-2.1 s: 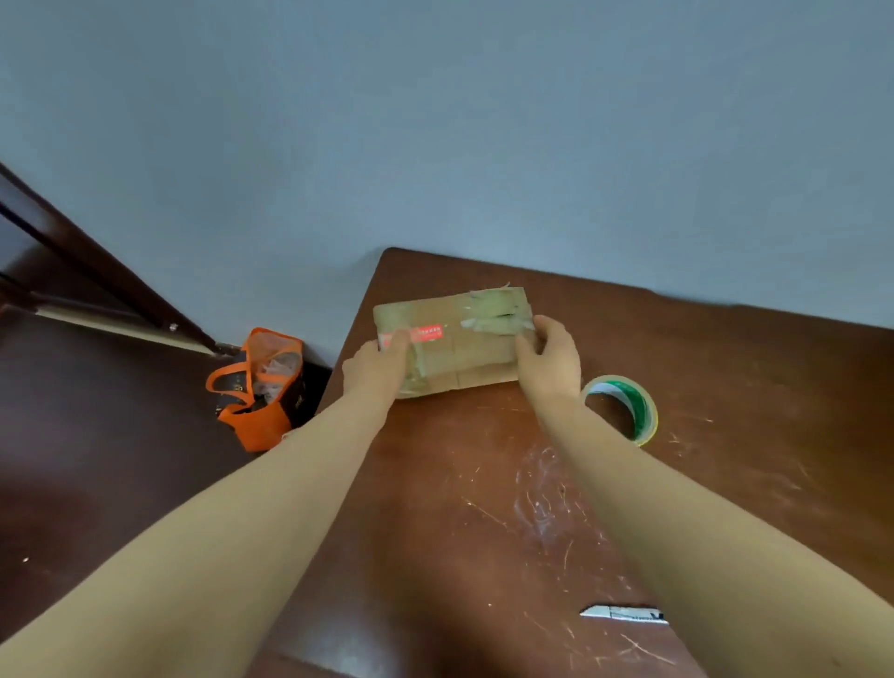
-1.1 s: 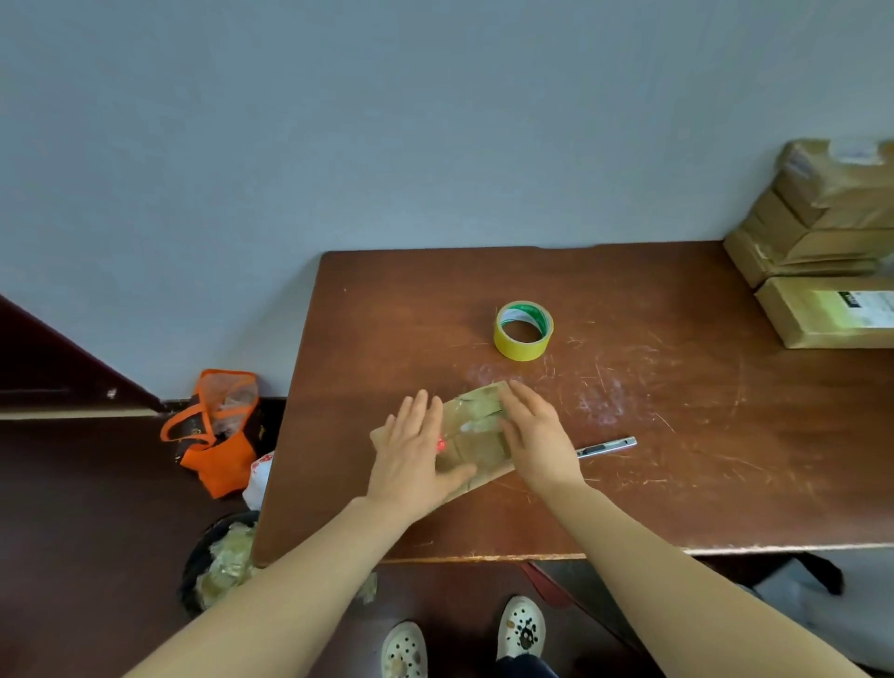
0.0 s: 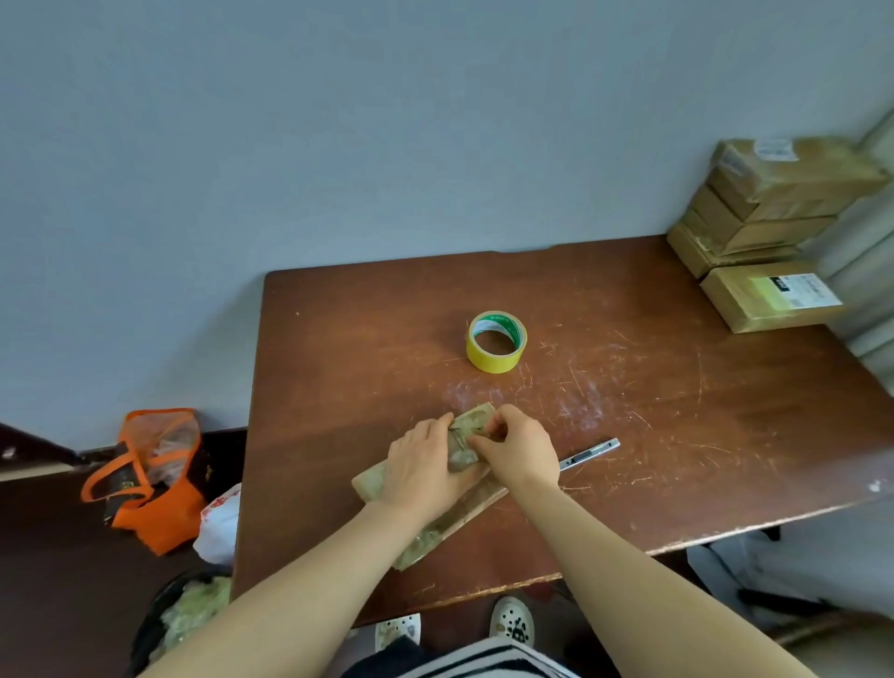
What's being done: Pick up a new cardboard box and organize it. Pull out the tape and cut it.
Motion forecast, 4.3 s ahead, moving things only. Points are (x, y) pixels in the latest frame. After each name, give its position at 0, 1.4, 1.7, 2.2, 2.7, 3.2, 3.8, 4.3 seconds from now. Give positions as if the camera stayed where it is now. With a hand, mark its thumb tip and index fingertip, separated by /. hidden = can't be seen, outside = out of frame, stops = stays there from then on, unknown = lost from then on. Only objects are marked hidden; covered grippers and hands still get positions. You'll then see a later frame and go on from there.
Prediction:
cardboard box with red tape mark: (440, 485) (437, 492) (444, 486) (448, 486) (467, 489) stops
yellow tape roll: (496, 341) (496, 341) (496, 341) (496, 341) (518, 317) (583, 323) (579, 391) (665, 435)
left hand: (488, 458)/(448, 405) (461, 411)/(453, 399) (477, 413)/(446, 404) (467, 391)/(442, 386) (503, 311)/(511, 308) (595, 300)/(579, 248) (566, 334)/(567, 337) (563, 342)/(561, 347)
right hand: (471, 437)/(490, 436) (483, 424)/(492, 417) (513, 408)/(495, 406) (508, 371)/(490, 346) (533, 350)/(525, 336) (582, 348)/(583, 337) (602, 376)/(585, 395) (659, 400)/(662, 427)

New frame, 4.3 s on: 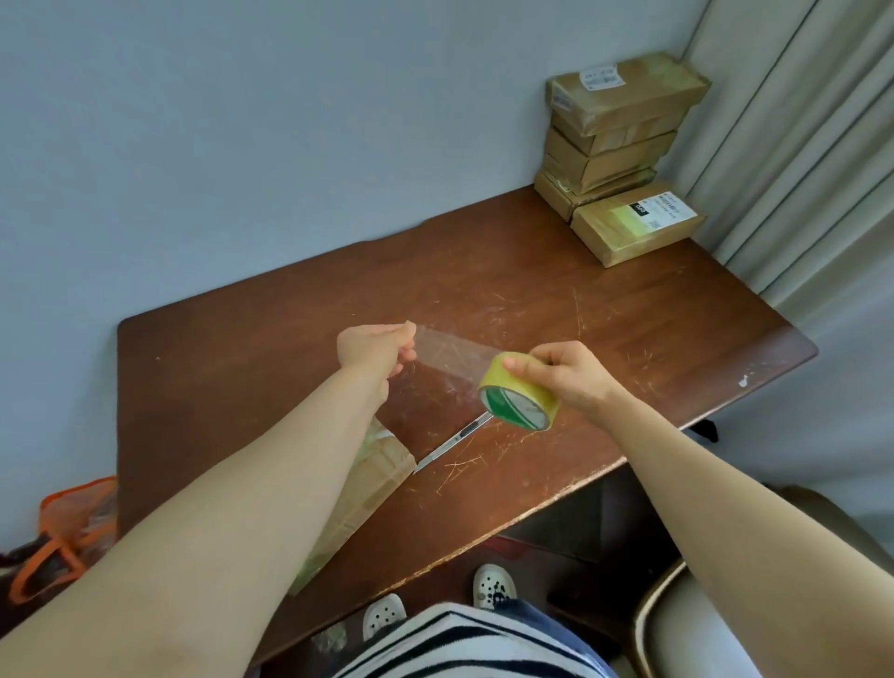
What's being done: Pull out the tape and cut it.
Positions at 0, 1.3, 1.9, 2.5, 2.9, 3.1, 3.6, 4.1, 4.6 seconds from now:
yellow tape roll: (518, 391) (532, 351) stops
silver utility knife: (454, 440) (454, 440) (452, 436) (474, 369) (476, 369) (472, 370) (478, 383) hidden hidden
left hand: (410, 325)/(409, 330) (419, 367)/(412, 365) (417, 375)/(419, 369) (420, 362)/(416, 365) (419, 363)/(416, 364) (418, 355)/(416, 355) (397, 348)/(394, 349) (368, 362)/(368, 364) (317, 410)/(312, 410)
right hand: (500, 360)/(513, 385) (493, 393)/(483, 364) (493, 437)/(467, 424) (487, 393)/(484, 428) (490, 389)/(489, 403) (485, 395)/(489, 403) (497, 427)/(500, 392) (393, 382)/(385, 380) (369, 409)/(375, 418)

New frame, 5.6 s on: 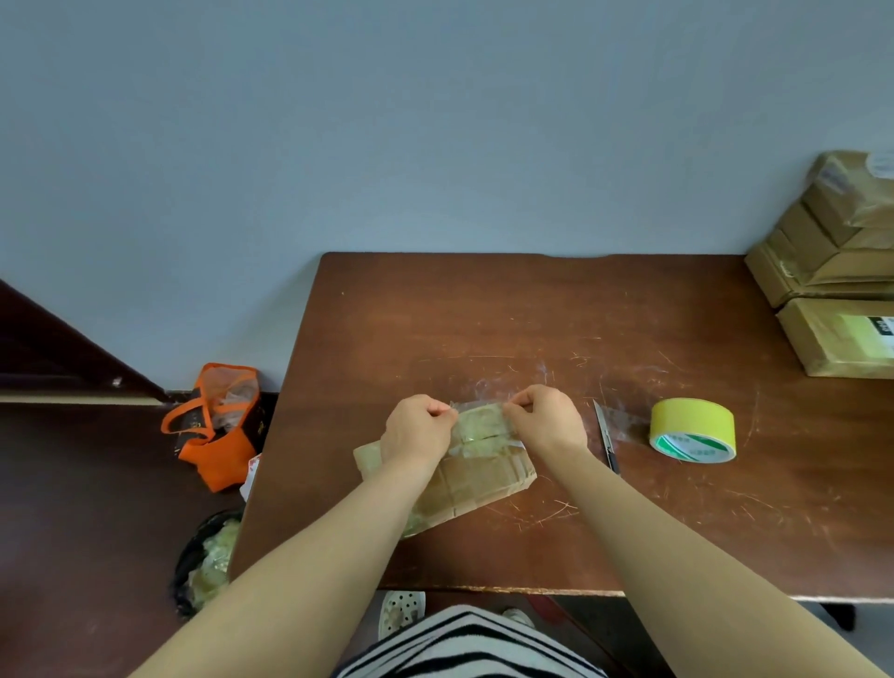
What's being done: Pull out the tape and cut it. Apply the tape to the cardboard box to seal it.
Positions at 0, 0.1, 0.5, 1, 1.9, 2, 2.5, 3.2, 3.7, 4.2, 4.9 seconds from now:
cardboard box with red tape mark: (454, 472) (454, 472) (454, 472) (444, 469) (444, 478) (444, 481) (442, 477) (434, 485) (429, 489) stops
left hand: (450, 406)/(456, 415) (451, 405)/(458, 414) (448, 410)/(452, 413) (469, 426)/(479, 388) (471, 428)/(460, 427) (468, 432)/(455, 431) (465, 417)/(463, 396) (491, 425)/(465, 426) (467, 414)/(453, 428) (503, 403)/(491, 367) (507, 500)/(476, 389)
right hand: (512, 404)/(508, 408) (512, 403)/(508, 407) (508, 404)/(510, 408) (490, 428)/(484, 387) (487, 399)/(489, 415) (489, 401)/(490, 418) (500, 397)/(489, 428) (510, 400)/(489, 425) (488, 407)/(482, 427) (518, 425)/(490, 443) (620, 408)/(619, 391)

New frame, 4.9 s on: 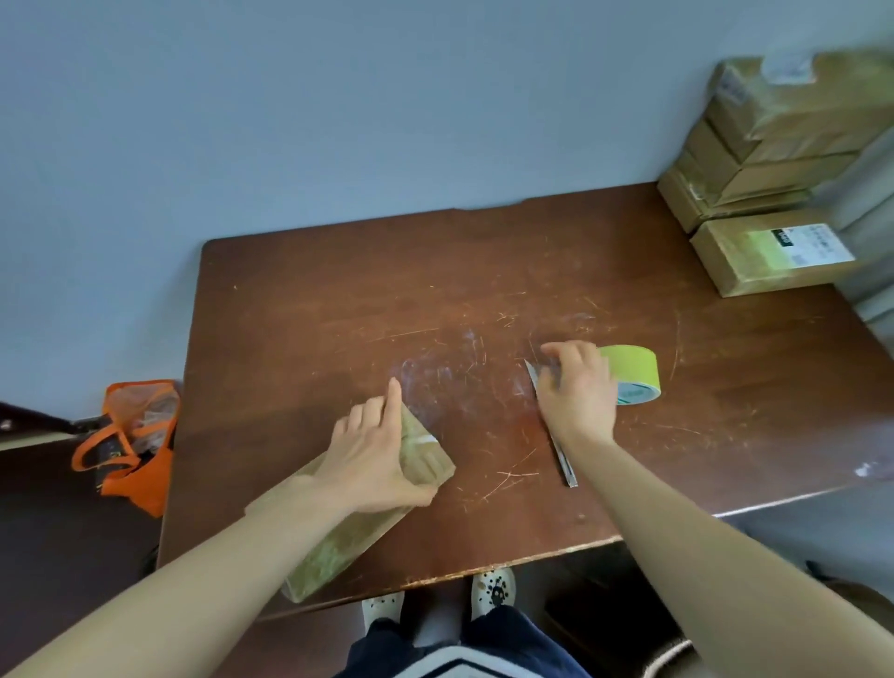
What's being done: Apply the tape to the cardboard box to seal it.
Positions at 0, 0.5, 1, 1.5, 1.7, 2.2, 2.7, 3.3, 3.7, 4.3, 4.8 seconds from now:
cardboard box with red tape mark: (356, 506) (451, 454) (453, 459) (450, 471) (450, 471) (450, 471) (450, 471) (450, 471) (450, 471) (449, 464) (438, 456)
yellow tape roll: (629, 375) (619, 369) (602, 382) (613, 360) (617, 359) (547, 452) (563, 491) (535, 503) stops
left hand: (445, 488)/(397, 375) (525, 447)/(467, 343) (507, 396)/(446, 332) (460, 356)/(467, 343) (523, 341)/(515, 363) (479, 348)/(482, 357) (457, 343)/(457, 351) (452, 361)/(453, 375) (444, 378)/(444, 360) (491, 383)/(463, 380) (515, 454)/(530, 407)
right hand: (549, 367)/(547, 350) (572, 367)/(570, 366) (587, 388)/(590, 376) (582, 335)/(582, 336) (557, 322)/(569, 324) (530, 401)/(512, 367) (532, 422)/(551, 432) (533, 450)/(532, 462) (526, 448)/(526, 458) (526, 449)/(529, 456) (527, 433)/(533, 448)

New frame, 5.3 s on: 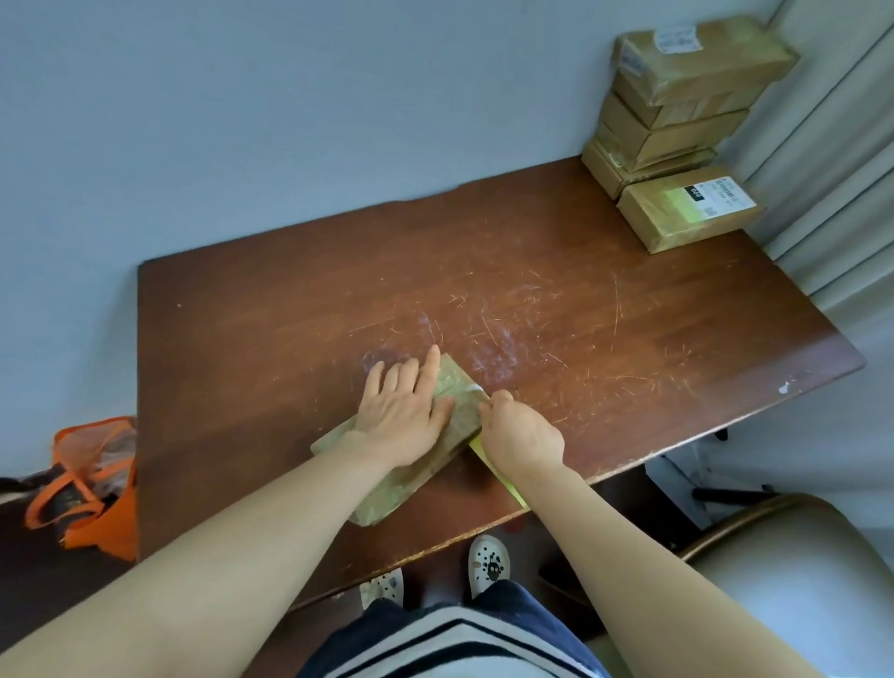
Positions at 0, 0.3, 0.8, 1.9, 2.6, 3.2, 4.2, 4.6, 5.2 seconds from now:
cardboard box with red tape mark: (402, 438) (392, 447) (335, 411) (346, 390) (319, 403) (326, 398) (318, 403) (320, 404) (324, 435)
yellow tape roll: (499, 470) (502, 463) (414, 359) (442, 426) (376, 358) (434, 468) (424, 454) (425, 453) (428, 437)
left hand: (449, 394)/(431, 339) (447, 464)/(418, 359) (404, 403)/(365, 323) (440, 336)/(428, 295) (387, 441)/(348, 341) (375, 429)/(339, 332) (416, 377)/(406, 364) (405, 357)/(408, 341) (367, 441)/(347, 350)
right hand: (493, 403)/(498, 413) (472, 410)/(473, 409) (373, 312)/(370, 313) (423, 385)/(428, 394) (344, 318)/(350, 293) (416, 427)/(410, 429) (409, 429)/(421, 390) (408, 428)/(424, 389) (415, 404)/(417, 368)

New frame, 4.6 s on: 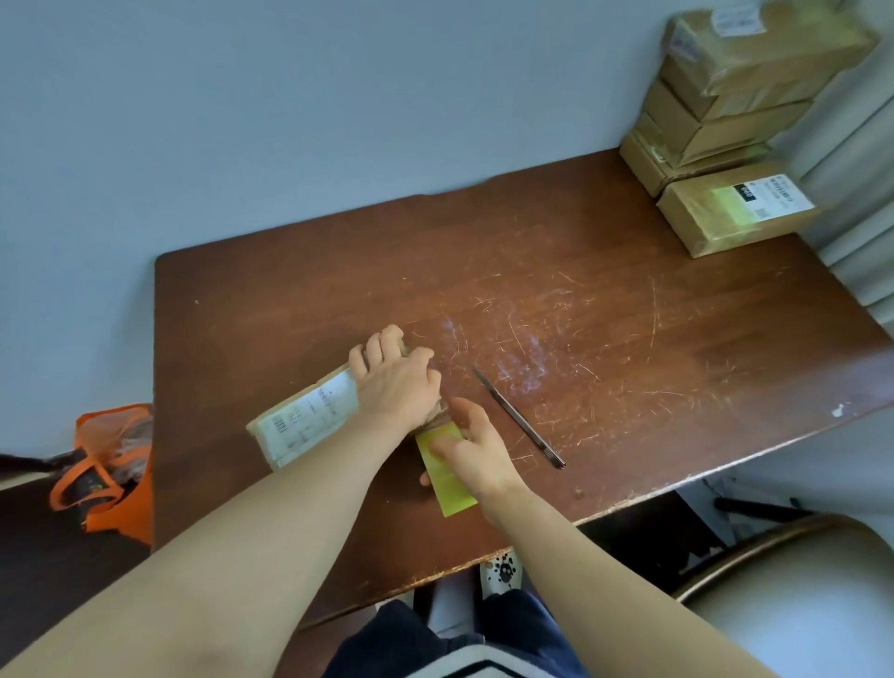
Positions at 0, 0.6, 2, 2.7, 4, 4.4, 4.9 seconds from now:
cardboard box with red tape mark: (339, 414) (347, 445) (332, 459) (335, 411) stops
yellow tape roll: (448, 470) (453, 457) (413, 422) (406, 484) (432, 486) (431, 486) (418, 488)
silver utility knife: (518, 417) (518, 417) (518, 417) (518, 417) (518, 417) (518, 417) (496, 389)
left hand: (428, 365)/(431, 347) (388, 457)/(367, 356) (372, 424)/(387, 354) (387, 432)/(335, 347) (386, 356)/(386, 353) (421, 450)/(411, 453) (395, 445)/(399, 451)
right hand: (431, 443)/(448, 400) (441, 422)/(443, 381) (402, 413)/(392, 354) (378, 437)/(366, 433) (430, 463)/(433, 421) (441, 431)/(447, 405) (518, 408)/(518, 402)

